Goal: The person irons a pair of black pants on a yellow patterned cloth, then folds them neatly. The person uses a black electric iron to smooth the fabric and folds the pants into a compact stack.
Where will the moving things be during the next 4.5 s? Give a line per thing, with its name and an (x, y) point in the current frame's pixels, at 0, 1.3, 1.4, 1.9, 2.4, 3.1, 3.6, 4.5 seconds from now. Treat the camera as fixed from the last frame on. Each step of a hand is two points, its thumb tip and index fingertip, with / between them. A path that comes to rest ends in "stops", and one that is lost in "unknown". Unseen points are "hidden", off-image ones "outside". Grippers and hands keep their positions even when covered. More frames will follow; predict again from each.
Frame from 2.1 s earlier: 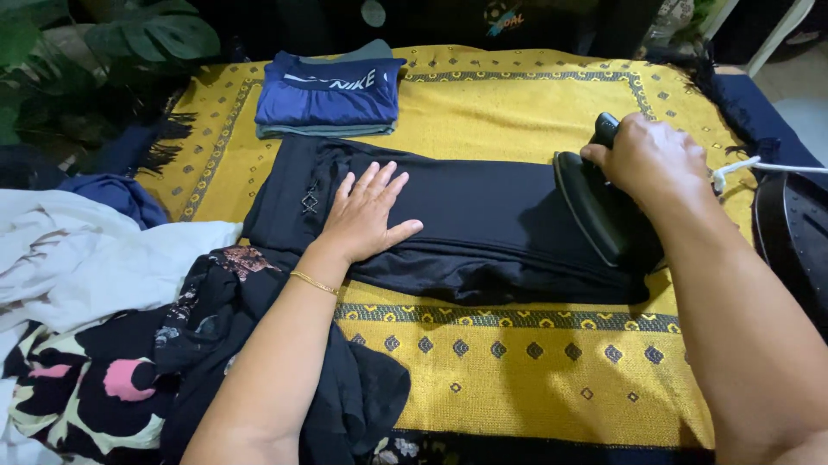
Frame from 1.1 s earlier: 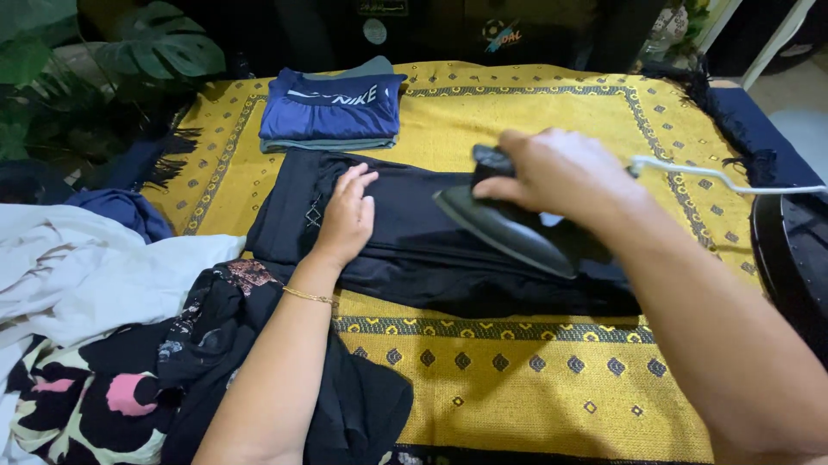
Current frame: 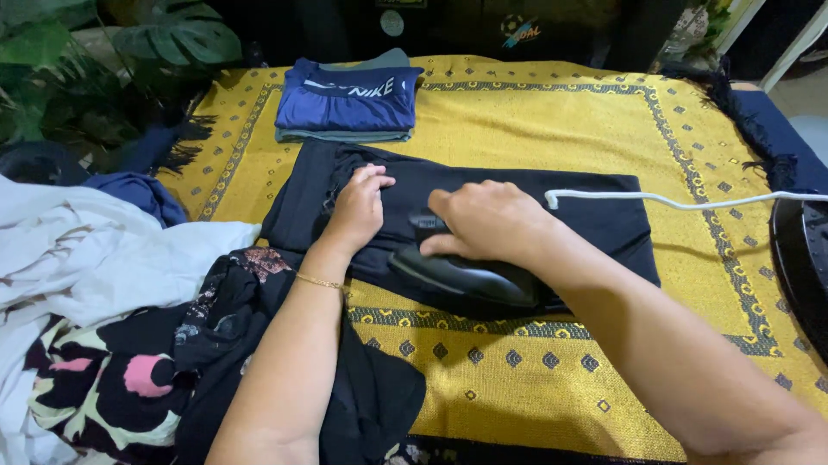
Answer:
black electric iron: (472, 269) (447, 278) (452, 278) (497, 261) (512, 257) (513, 289) (532, 210) (487, 186)
left hand: (377, 190)/(394, 180) (334, 178)/(302, 160) (334, 179)/(301, 160) (382, 189)/(382, 161) (394, 219)/(396, 183) (392, 220)/(395, 184) (355, 179)/(337, 153) (386, 217)/(332, 156)
right hand: (425, 250)/(449, 211) (400, 258)/(431, 227) (399, 264)/(430, 232) (449, 238)/(484, 209) (469, 240)/(506, 212) (472, 284)/(497, 248) (492, 186)/(525, 162) (440, 158)/(472, 134)

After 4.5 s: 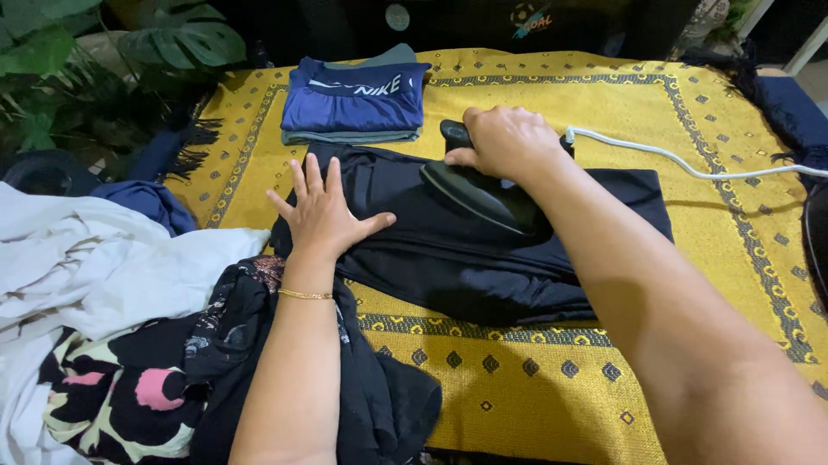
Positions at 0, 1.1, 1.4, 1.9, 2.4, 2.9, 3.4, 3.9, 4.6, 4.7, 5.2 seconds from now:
black electric iron: (494, 187) (616, 208) (635, 244) (651, 237) (679, 245) outside outside outside outside outside outside
left hand: (391, 220)/(336, 160) (386, 214)/(392, 188) stops
right hand: (445, 160)/(478, 134) (575, 173)/(618, 156) (590, 208)/(641, 191) (600, 197)/(650, 175) (623, 201)/(675, 188) (801, 173)/outside outside outside outside outside outside

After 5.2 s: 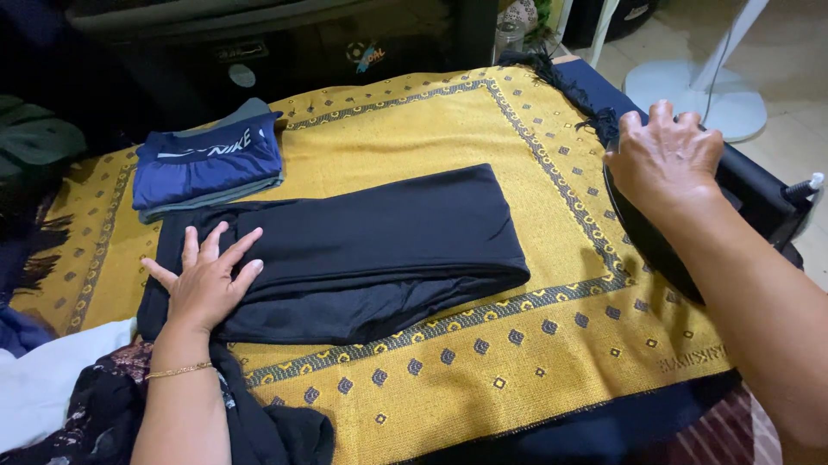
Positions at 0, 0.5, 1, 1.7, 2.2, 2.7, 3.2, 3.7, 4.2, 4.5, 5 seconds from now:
black pants: (342, 258) (342, 258) (350, 258) (300, 269) (269, 262) (265, 261) (285, 262) (358, 247) (356, 242) (364, 251) (350, 256)
left hand: (259, 263)/(262, 234) (259, 263)/(260, 233) (261, 261)/(259, 232) (144, 239)/(157, 229) (119, 236)/(177, 236) (207, 259)/(198, 257) (241, 260)/(202, 266) (297, 271)/(244, 205) (279, 283)/(309, 231) (289, 278)/(305, 233) (332, 272)/(312, 222)
right hand: (607, 150)/(637, 133) (529, 180)/(550, 171) (476, 192)/(499, 180) (349, 166)/(357, 114) (214, 214)/(246, 167) (311, 181)/(304, 159) (352, 180)/(349, 180) (412, 147)/(406, 146) (407, 139)/(405, 143) (396, 139)/(394, 151) (376, 191)/(368, 182)

